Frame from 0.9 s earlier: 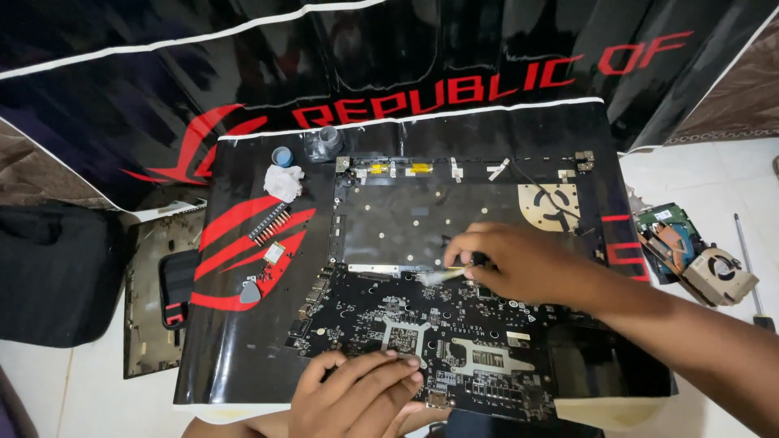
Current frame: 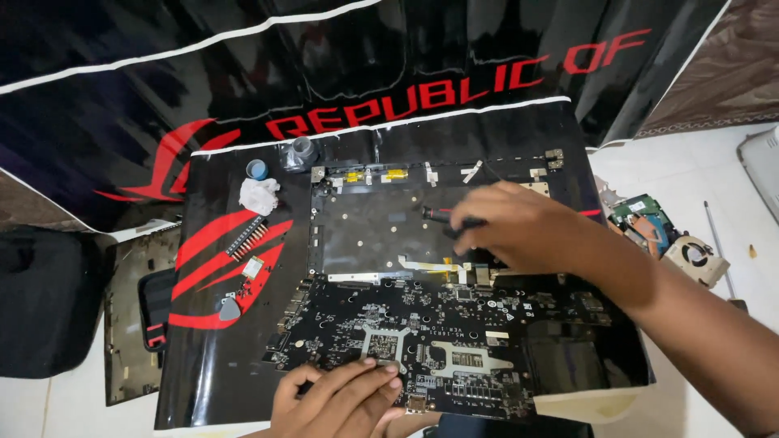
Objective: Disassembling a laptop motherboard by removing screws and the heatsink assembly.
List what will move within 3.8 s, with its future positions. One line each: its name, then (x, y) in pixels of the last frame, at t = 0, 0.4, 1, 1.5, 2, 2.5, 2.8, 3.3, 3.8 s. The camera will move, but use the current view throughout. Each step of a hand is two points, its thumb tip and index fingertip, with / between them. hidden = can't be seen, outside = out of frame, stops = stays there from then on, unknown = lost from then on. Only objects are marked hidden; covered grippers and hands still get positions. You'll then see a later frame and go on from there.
left hand: (396, 404)/(393, 387) (397, 382)/(402, 376) (394, 377)/(402, 373) (413, 383)/(406, 369) (403, 405)/(410, 387) (392, 393)/(400, 387) (392, 406)/(400, 395) (391, 412)/(396, 401) (402, 393)/(411, 388)
right hand: (485, 243)/(465, 251) (498, 276)/(482, 267) (488, 280)/(474, 270) (489, 288)/(470, 281) (490, 266)/(473, 268) (493, 267)/(474, 266) (514, 268)/(493, 285) (508, 284)/(478, 276) (496, 289)/(472, 260)

